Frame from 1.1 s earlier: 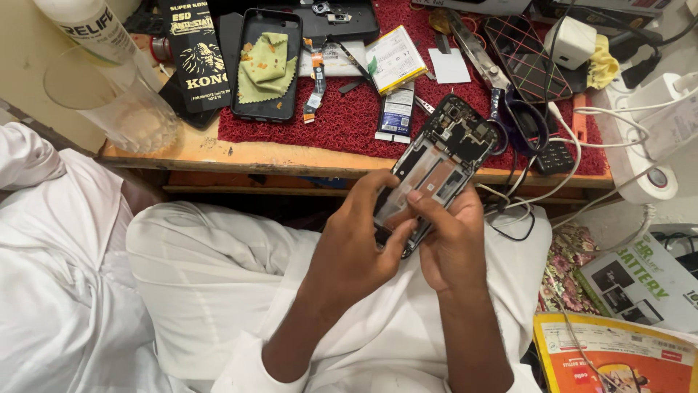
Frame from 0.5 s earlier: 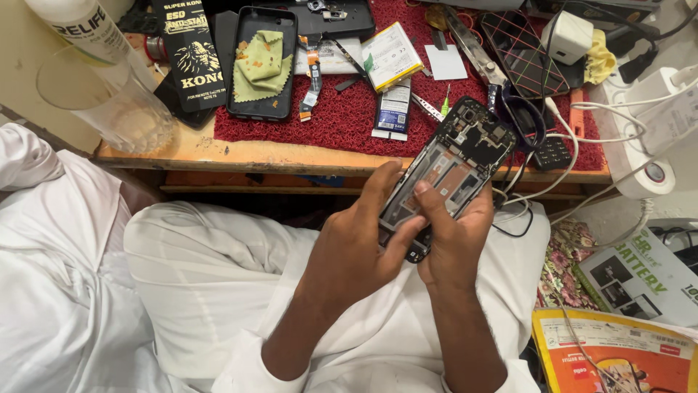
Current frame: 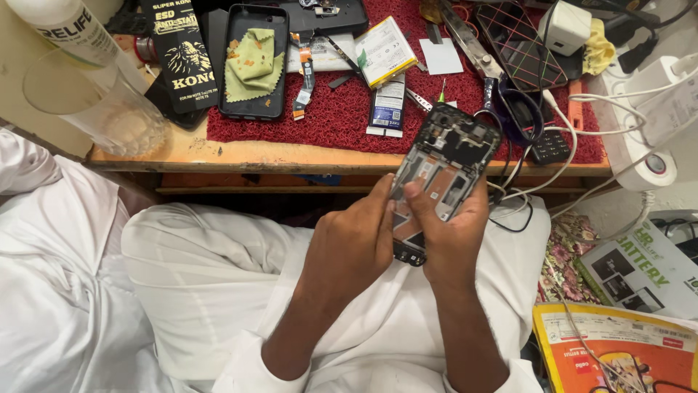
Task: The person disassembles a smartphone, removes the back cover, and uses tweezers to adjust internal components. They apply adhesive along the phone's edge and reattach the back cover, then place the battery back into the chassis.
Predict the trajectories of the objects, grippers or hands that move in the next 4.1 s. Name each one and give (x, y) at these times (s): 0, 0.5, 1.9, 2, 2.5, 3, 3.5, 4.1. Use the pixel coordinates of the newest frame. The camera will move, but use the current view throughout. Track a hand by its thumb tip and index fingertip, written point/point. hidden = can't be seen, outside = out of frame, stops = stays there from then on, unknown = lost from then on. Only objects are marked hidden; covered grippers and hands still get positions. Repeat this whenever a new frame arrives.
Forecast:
opened smartphone chassis: (441, 182) (401, 188) (328, 147) (324, 144) (329, 145) (331, 149) (351, 147) (344, 158)
white and yellow phone battery: (384, 51) (384, 51) (412, 39) (434, 43) (344, 164) (346, 154) (366, 166) (364, 176)
left hand: (391, 206)/(390, 176) (368, 180)/(374, 177) (304, 159)/(304, 136) (302, 161)/(298, 138) (330, 177)/(310, 143) (336, 183)/(316, 148) (342, 192)/(330, 152) (323, 189)/(323, 156)
right hand: (413, 184)/(437, 162) (418, 187)/(409, 166) (436, 34)/(437, 24) (446, 46)/(457, 45) (361, 159)/(367, 149) (345, 168)/(354, 149) (335, 198)/(385, 113) (374, 236)/(399, 141)

